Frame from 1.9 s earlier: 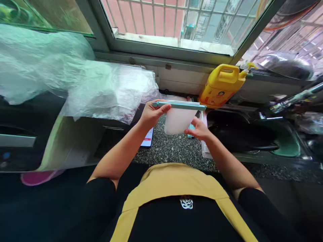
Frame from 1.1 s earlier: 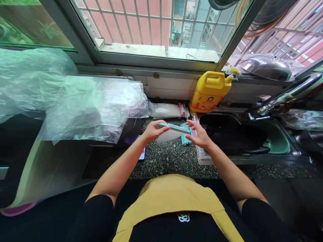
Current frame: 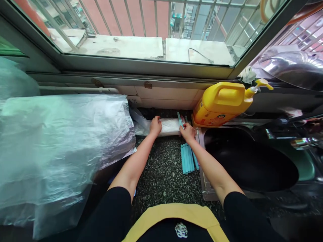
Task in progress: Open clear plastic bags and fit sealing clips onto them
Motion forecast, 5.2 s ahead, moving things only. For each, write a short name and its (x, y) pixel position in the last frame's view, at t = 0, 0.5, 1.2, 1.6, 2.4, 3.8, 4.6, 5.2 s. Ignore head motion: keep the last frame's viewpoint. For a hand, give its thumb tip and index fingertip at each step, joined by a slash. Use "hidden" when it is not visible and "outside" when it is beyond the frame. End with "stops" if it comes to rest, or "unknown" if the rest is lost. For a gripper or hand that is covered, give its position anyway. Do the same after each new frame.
folded clear plastic bag with teal clip: (171, 126) (170, 127) (164, 131) stops
clear plastic bag: hidden hidden hidden hidden (63, 149) (175, 238) outside (207, 221)
left hand: (159, 122)/(161, 118) (160, 124)/(161, 121) (156, 173)/(159, 170) (55, 163)/(52, 151) (30, 158)/(44, 154) unknown
right hand: (180, 126)/(182, 126) (178, 126)/(180, 128) (146, 125)/(146, 126) (104, 131)/(106, 125) (83, 142)/(70, 129) outside outside (231, 179)/(232, 176)

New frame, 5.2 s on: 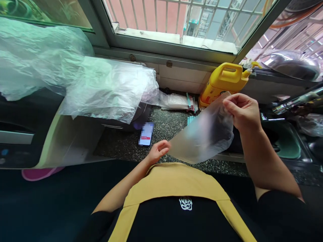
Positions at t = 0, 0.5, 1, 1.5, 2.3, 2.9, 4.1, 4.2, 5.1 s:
clear plastic bag: (204, 134) (197, 131) (190, 128) (185, 126) (164, 133) (168, 126) (174, 127) (172, 127) (168, 133)
left hand: (170, 148)/(170, 149) (171, 137)/(169, 141) (182, 132)/(179, 138) (187, 130)/(184, 135) (158, 128)/(160, 132) (160, 120)/(161, 126) (150, 125)/(157, 127) (146, 123)/(153, 126) (149, 125)/(157, 128)
right hand: (222, 100)/(223, 104) (220, 101)/(221, 103) (203, 121)/(202, 123) (187, 131)/(185, 132) (171, 136)/(172, 133) (174, 136)/(177, 133) (182, 130)/(183, 135) (185, 131)/(186, 136) (185, 113)/(186, 117)

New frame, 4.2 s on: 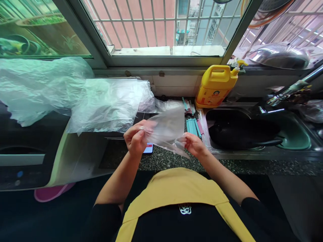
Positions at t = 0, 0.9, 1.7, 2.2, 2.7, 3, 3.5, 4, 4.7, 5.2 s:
clear plastic bag: (169, 132) (164, 138) (181, 133) (181, 137) (176, 138) (174, 135) (173, 134) (180, 136) (182, 135) (182, 132)
left hand: (142, 131)/(150, 133) (145, 133)/(153, 135) (176, 124)/(176, 127) (172, 126)/(172, 130) (169, 123)/(168, 127) (169, 122)/(168, 126) (168, 122)/(167, 127) (176, 127)/(175, 131) (163, 132)/(163, 129) (167, 126)/(165, 130)
right hand: (183, 134)/(185, 139) (178, 118)/(180, 120) (194, 121)/(194, 120) (199, 137)/(196, 140) (198, 136)/(198, 132) (200, 130)/(200, 128) (187, 136)/(188, 132) (189, 132)/(188, 126) (193, 122)/(195, 125) (194, 121)/(195, 124)

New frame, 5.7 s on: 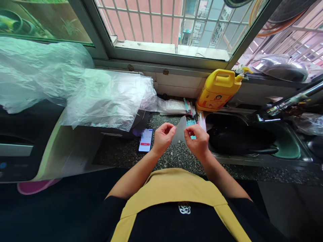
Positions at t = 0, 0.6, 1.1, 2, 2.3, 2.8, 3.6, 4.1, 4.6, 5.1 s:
clear plastic bag: (180, 131) (181, 125) (181, 124) (180, 141) (185, 144) (179, 139) (183, 143) (181, 142) (182, 139) (180, 144)
left hand: (177, 127)/(175, 130) (178, 128)/(177, 130) (181, 131)/(179, 130) (173, 133)/(174, 129) (185, 135)/(183, 137) (176, 127)/(173, 131) (187, 140)/(185, 140) (175, 142)/(179, 133) (179, 141)/(176, 144) (176, 151)/(173, 153)
right hand: (186, 130)/(185, 133) (179, 133)/(177, 135) (179, 135)/(175, 132) (181, 132)/(183, 135) (182, 136)/(183, 137) (186, 145)/(187, 143) (180, 142)/(181, 143) (187, 138)/(189, 142) (184, 139)/(184, 132) (183, 134)/(186, 137)

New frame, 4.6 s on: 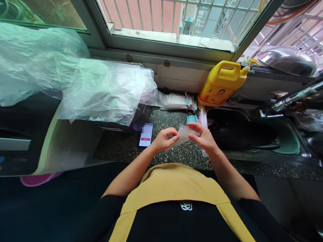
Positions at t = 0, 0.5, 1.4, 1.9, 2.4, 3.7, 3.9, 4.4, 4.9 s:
clear plastic bag: (184, 134) (182, 139) (180, 136) (179, 137) (181, 139) (180, 134) (177, 138) (174, 138) (172, 139)
left hand: (181, 136)/(178, 140) (177, 146)/(174, 148) (163, 139)/(161, 139) (180, 131)/(181, 128) (187, 132)/(183, 136) (179, 139)/(184, 137) (178, 138)/(184, 139) unknown
right hand: (186, 135)/(186, 127) (185, 130)/(188, 132) (187, 130)/(188, 132) (185, 130)/(186, 133) (184, 129)/(186, 131) (187, 131)/(189, 135) (185, 132)/(187, 135) (203, 128)/(202, 128) (202, 126)/(202, 127)

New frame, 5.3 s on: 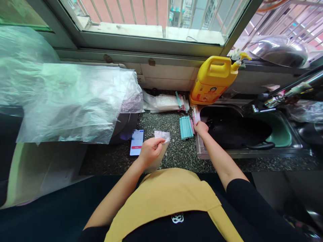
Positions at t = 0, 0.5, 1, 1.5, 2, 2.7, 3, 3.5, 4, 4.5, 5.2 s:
clear plastic bag: (160, 147) (165, 144) (161, 143) (164, 144) (164, 151) (162, 163) (161, 165) (160, 164) (160, 163) stops
pink sealing clip: (195, 124) (193, 119) (170, 142) (165, 157) (167, 165) (165, 170) (163, 169) (162, 165) (160, 163) stops
left hand: (160, 142)/(165, 142) (164, 148)/(169, 147) (160, 141)/(166, 140) (166, 143)/(169, 146) (166, 140)/(169, 147) (167, 143)/(170, 150) (166, 143)/(168, 151) (164, 141)/(167, 149) (163, 141)/(166, 148) (163, 140)/(165, 148) (162, 139)/(164, 146)
right hand: (194, 125)/(195, 126) (194, 123)/(194, 123) (179, 140)/(179, 141) (178, 147)/(176, 147) (178, 151)/(177, 150) (176, 153)/(178, 156) (175, 153)/(178, 156) (174, 153)/(177, 155) stops

